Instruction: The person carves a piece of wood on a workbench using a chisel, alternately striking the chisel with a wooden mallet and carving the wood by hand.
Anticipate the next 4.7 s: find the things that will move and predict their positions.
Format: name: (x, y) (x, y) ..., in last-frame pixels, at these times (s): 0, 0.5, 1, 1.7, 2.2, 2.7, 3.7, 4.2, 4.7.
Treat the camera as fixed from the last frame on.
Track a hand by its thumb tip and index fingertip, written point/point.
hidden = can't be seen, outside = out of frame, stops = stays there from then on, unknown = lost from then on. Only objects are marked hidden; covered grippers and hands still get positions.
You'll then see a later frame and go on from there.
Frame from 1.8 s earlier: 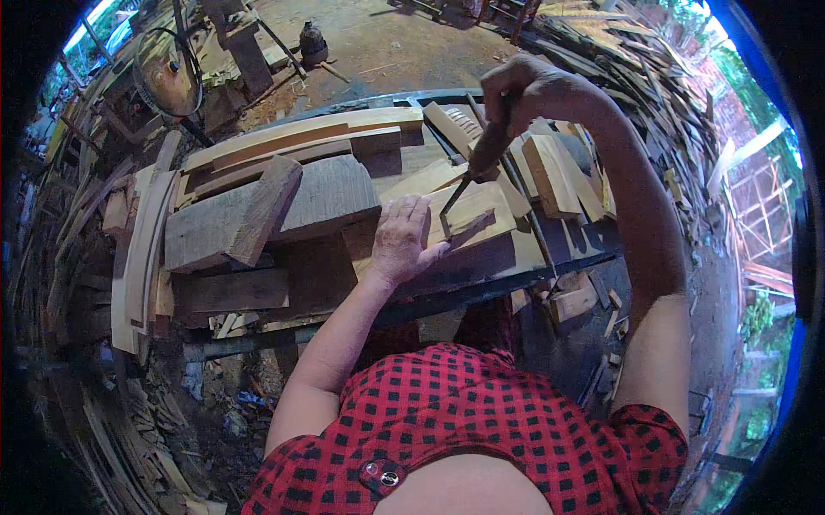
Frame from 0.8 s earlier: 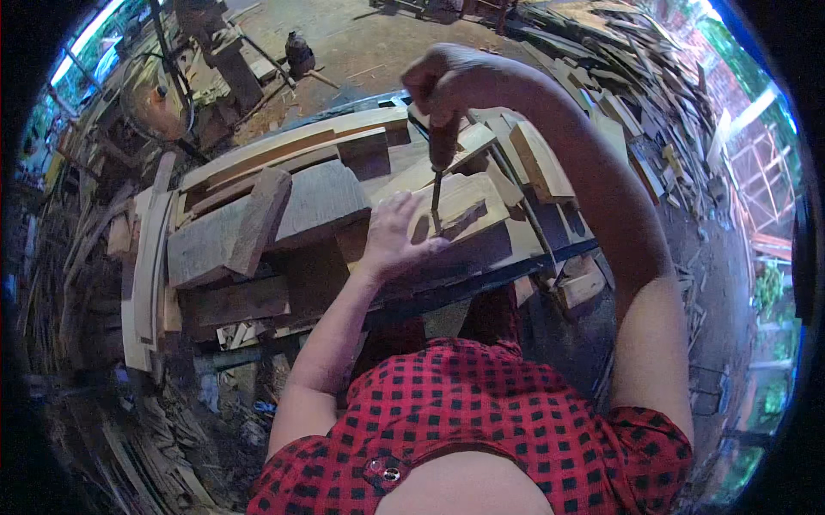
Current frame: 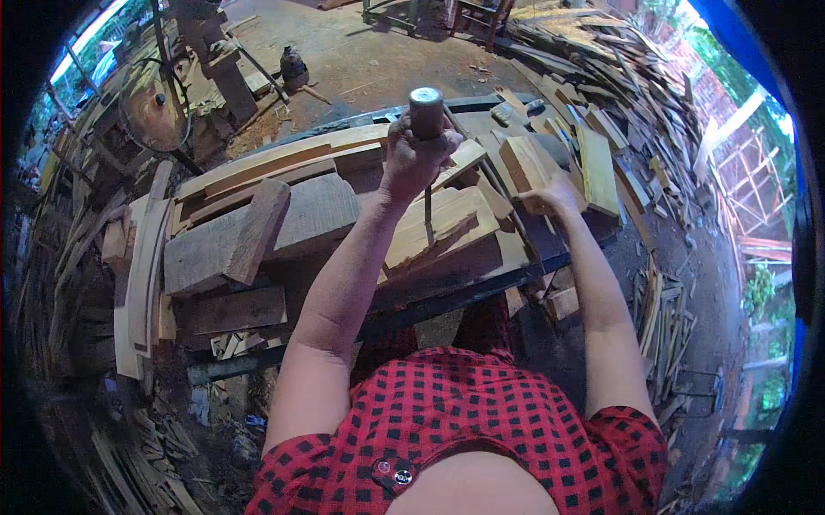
wooden-handled chisel: (427, 139) (442, 146) (441, 144) (444, 149) (443, 158) (447, 186) (474, 264) (495, 230) (487, 230)
wooden block mallet: (528, 171) (613, 1) outside (523, 92) (529, 171) (565, 181) stops
left hand: (456, 133)/(449, 130) (473, 145)/(458, 136) (469, 141)/(458, 136) (476, 149)/(464, 141) (477, 157)/(464, 155) (462, 207)/(455, 179) (433, 242)/(417, 205) (425, 254)/(425, 224) (425, 251)/(424, 221)
right hand: (527, 192)/(551, 176) (623, 21)/(582, 18) (610, 21)/outside (548, 129)/(545, 115) (520, 161)/(534, 128) (434, 156)/(461, 140) (487, 307)/(494, 294) (495, 268)/(504, 270) (487, 272)/(491, 266)

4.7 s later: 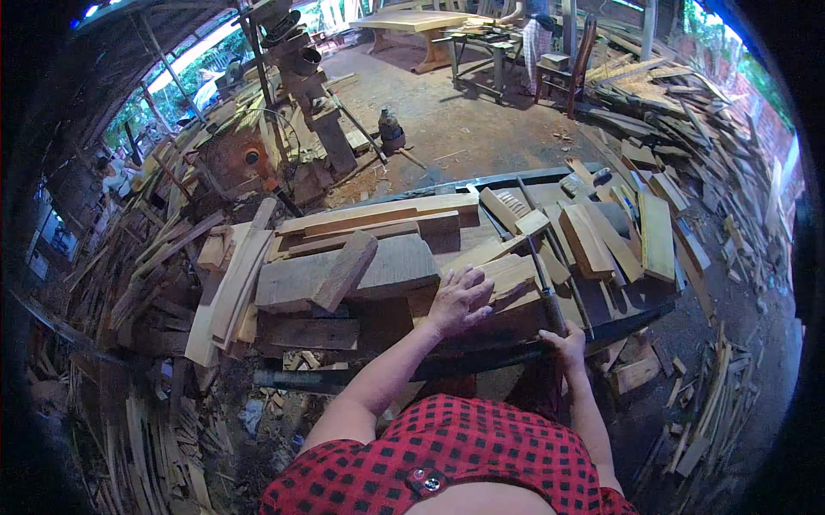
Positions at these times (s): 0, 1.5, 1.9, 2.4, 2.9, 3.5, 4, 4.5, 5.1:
wooden-handled chisel: (548, 295) (547, 298) (545, 299) (546, 298) (555, 290) (580, 265) (543, 253) (551, 253) (543, 260)
left hand: (488, 309)/(490, 282) (490, 308)/(490, 282) (489, 309)/(489, 283) (488, 308)/(486, 282) (489, 307)/(485, 282) (491, 307)/(489, 283) (491, 309)/(491, 283) (489, 310)/(477, 272) (490, 309)/(478, 272)
right hand: (543, 334)/(549, 329) (544, 335)/(551, 329) (543, 336)/(553, 333) (544, 336)/(552, 331) (581, 331)/(585, 309) (639, 272)/(640, 265) (564, 228)/(574, 223) (573, 230)/(585, 229) (574, 242)/(580, 232)

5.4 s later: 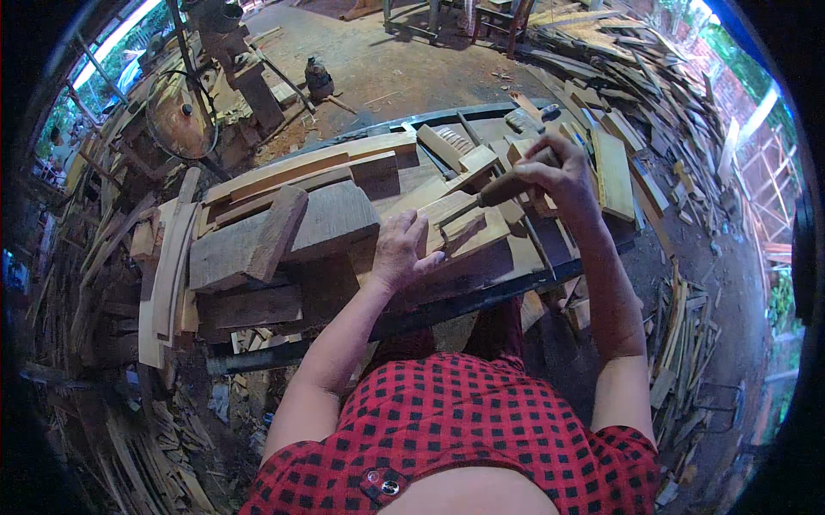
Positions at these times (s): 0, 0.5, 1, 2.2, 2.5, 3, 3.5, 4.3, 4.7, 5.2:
wooden-handled chisel: (494, 193) (472, 179) (493, 158) (501, 164) (502, 165) (501, 164) (494, 166) (476, 183) (486, 185) (504, 205)
wooden block mallet: (526, 157) (526, 157) (526, 157) (562, 137) (710, 76) (681, 100) (552, 162) (538, 186) stops
left hand: (439, 256)/(422, 217) (475, 224)/(448, 173) (506, 172)/(500, 154) (514, 182)/(508, 168) (515, 182)/(508, 169) (512, 182)/(507, 169) (509, 184)/(509, 154) (452, 235)/(439, 200) (436, 257)/(424, 218) (435, 255)/(430, 223)
right hand: (525, 165)/(532, 159) (481, 140)/(498, 132) (530, 151)/(542, 132) (592, 190)/(589, 145) (629, 168)/(635, 129) (631, 163)/(640, 145) (551, 183)/(565, 169) (489, 165)/(495, 151) (514, 171)/(515, 158) (540, 199)/(540, 187)

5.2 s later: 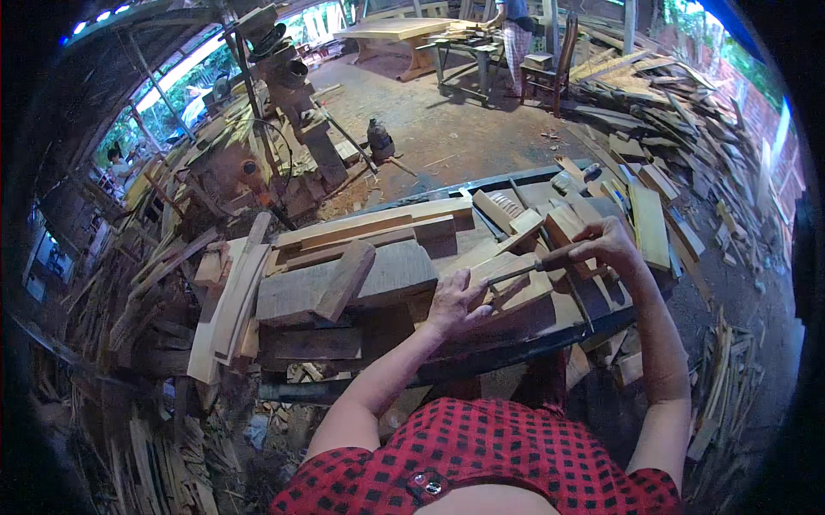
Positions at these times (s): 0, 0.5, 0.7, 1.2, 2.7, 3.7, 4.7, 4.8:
wooden-handled chisel: (547, 263) (549, 301) (536, 315) (573, 295) (537, 282) (492, 276) (514, 250) (521, 249)
wooden block mallet: (571, 234) (571, 234) (571, 234) (571, 234) (571, 234) hidden (580, 236) (600, 200)
left hand: (486, 309)/(483, 280) (490, 308)/(484, 279) (489, 306)/(477, 267) (488, 308)/(489, 282) (493, 309)/(477, 280) (502, 287)/(487, 245) (537, 255)/(534, 237) (546, 256)/(538, 242)
right hand: (576, 255)/(578, 245) (582, 312)/(581, 306) (562, 339)/(561, 341) (588, 319)/(585, 323) (567, 278)/(578, 267) (471, 239)/(495, 232) (577, 259)/(593, 238) (597, 249)/(609, 226)

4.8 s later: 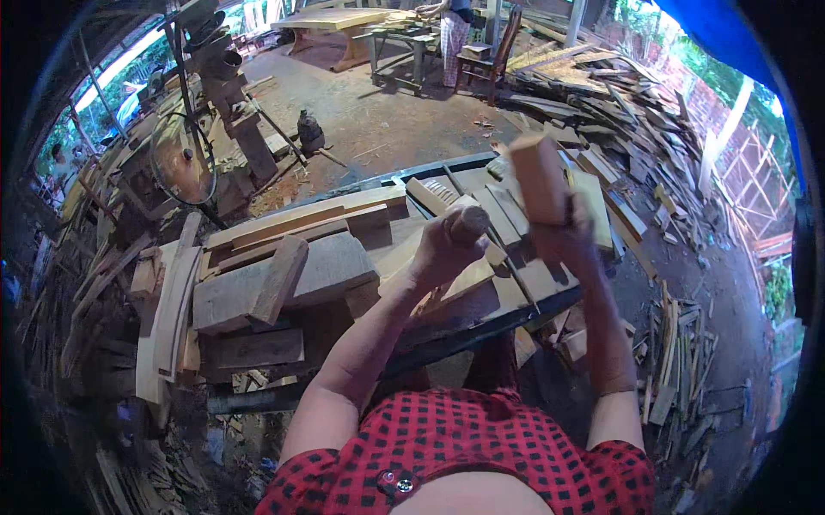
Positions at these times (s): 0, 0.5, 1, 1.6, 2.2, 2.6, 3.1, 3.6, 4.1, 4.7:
wooden-handled chisel: (462, 236) (459, 225) (472, 230) (480, 228) (472, 231) (455, 232) (417, 212) (373, 225) (452, 217) (413, 205)
wooden block mallet: (541, 184) (572, 151) (620, 118) (536, 187) (566, 164) (529, 205) (477, 269) stops
left hand: (487, 242)/(478, 227) (480, 233)/(477, 217) (490, 242)/(488, 226) (493, 237)/(492, 227) (486, 243)/(487, 225) (487, 241)/(482, 224) (446, 219)/(437, 209) (379, 202)/(372, 202) (467, 241)/(473, 222) (430, 192)/(417, 188)
right hand: (541, 232)/(552, 210) (571, 229)/(596, 172) (589, 213)/(612, 150) (547, 249)/(560, 193) (551, 242)/(570, 184) (531, 259)/(536, 220) (480, 302)/(504, 272) stops

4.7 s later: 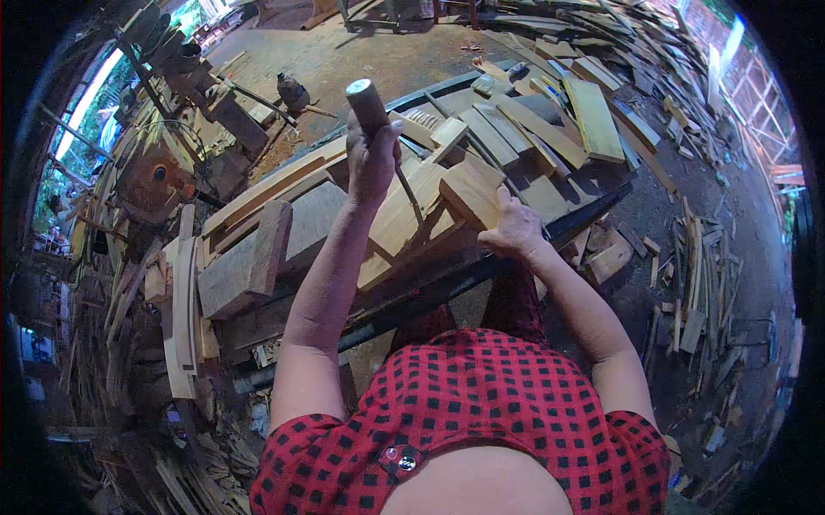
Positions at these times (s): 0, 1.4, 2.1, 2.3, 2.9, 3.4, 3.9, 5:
wooden-handled chisel: (382, 139) (369, 138) (375, 130) (377, 129) (381, 126) (380, 127) (371, 130) (348, 154)
wooden block mallet: (473, 197) (475, 196) (336, 41) (378, 10) (323, 25) (395, 9) (358, 72) (448, 185)
left hand: (396, 121)/(382, 120) (383, 113)/(362, 113) (390, 112)/(366, 113) (394, 112)/(368, 112) (398, 111)/(371, 108) (398, 115)/(371, 113) (395, 113)/(370, 109) (364, 123)/(359, 133)
right hand: (481, 236)/(504, 197) (486, 234)/(505, 195) (384, 73)/(374, 42) (379, 68)/(369, 36) (375, 69)/(368, 34) (378, 74)/(372, 34) (388, 102)/(379, 57) (459, 226)/(467, 166)

